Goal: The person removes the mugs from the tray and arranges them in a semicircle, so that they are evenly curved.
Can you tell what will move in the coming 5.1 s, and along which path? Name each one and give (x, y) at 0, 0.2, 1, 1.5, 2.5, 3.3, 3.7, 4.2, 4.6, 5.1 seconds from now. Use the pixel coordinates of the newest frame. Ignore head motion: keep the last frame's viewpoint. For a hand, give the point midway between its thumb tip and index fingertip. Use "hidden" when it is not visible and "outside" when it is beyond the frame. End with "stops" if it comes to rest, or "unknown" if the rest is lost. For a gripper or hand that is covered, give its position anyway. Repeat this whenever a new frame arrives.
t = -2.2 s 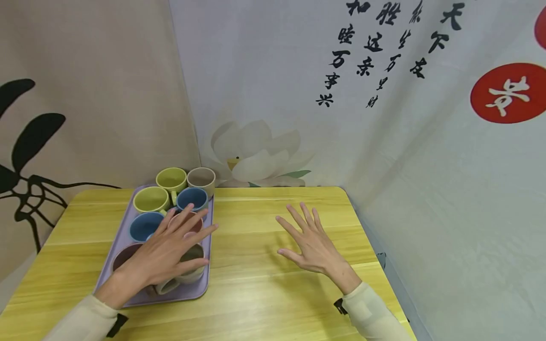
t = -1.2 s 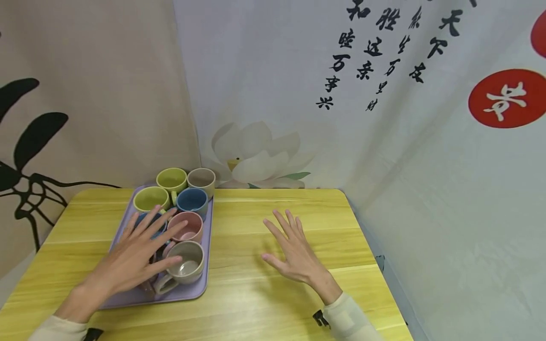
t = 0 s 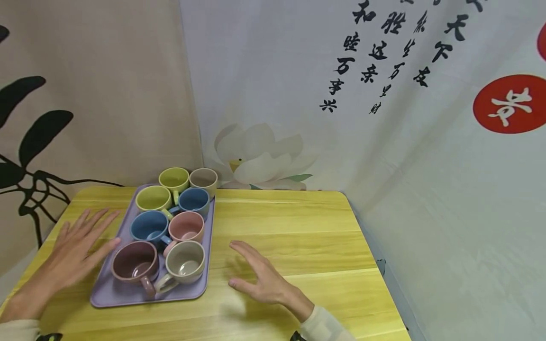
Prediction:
off-white mug: (185, 262) (185, 262) (185, 262) (185, 262) (185, 263) (185, 264) (190, 266) (190, 267) (186, 275) (217, 256)
right hand: (225, 261) (219, 266) (197, 295) (182, 302) (155, 305) (172, 306) (191, 296) (198, 291) (204, 291) (228, 278)

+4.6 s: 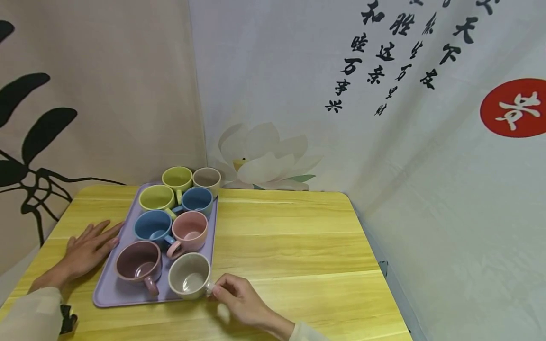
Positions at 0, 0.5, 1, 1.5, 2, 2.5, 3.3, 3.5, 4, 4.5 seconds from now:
off-white mug: (190, 276) (221, 257) (255, 235) (291, 226) (324, 226) (350, 235) (371, 249) stops
right hand: (208, 292) (231, 279) (259, 258) (283, 249) (307, 243) (328, 246) (345, 251) (346, 251) (348, 252) (352, 256)

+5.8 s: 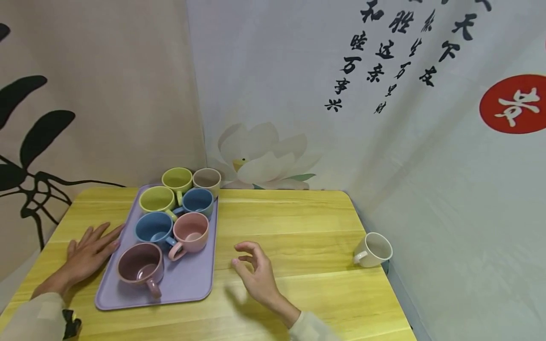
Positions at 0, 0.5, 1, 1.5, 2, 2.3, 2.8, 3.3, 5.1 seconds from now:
pink mug: (191, 232) (191, 232) (191, 232) (191, 231) (194, 232) (193, 233) (200, 232) (236, 221) (335, 217)
right hand: (230, 253) (186, 260) (169, 259) (167, 258) (184, 256) (187, 255) (193, 254) (226, 241) (319, 226)

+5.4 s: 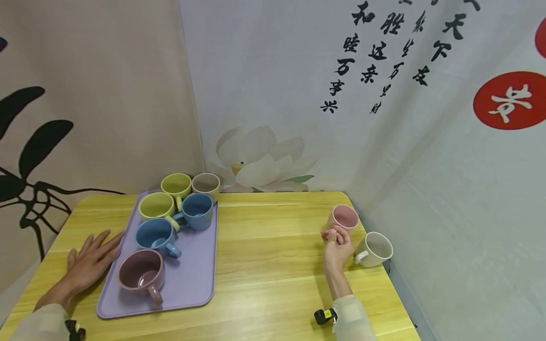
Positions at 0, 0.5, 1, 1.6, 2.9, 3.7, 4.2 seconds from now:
pink mug: (343, 220) (351, 224) stops
right hand: (326, 228) (335, 230) (339, 231) (341, 230) (315, 226) (247, 234) (220, 244)

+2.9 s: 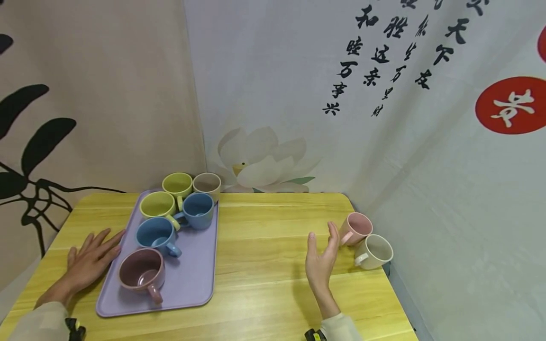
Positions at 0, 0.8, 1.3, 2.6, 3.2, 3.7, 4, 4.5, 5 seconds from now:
dark mauve mug: (142, 272) (142, 272) (142, 272) (142, 272) (142, 272) (142, 272) (143, 273) (154, 274) (175, 270)
right hand: (315, 228) (248, 234) (220, 244) (161, 284) (146, 298) (147, 293) (152, 291) (163, 288) (185, 286)

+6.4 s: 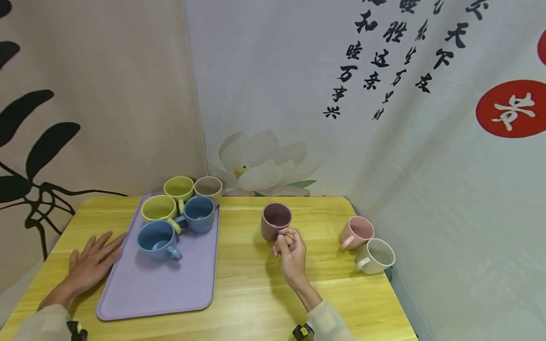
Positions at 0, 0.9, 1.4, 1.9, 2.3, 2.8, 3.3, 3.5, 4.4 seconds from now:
dark mauve mug: (276, 222) (300, 213) (311, 212) (323, 213) (330, 213) (333, 212) (339, 212) stops
right hand: (273, 234) (295, 222) (306, 219) (314, 220) (319, 218) (323, 218) (328, 218) (328, 218) (329, 224)

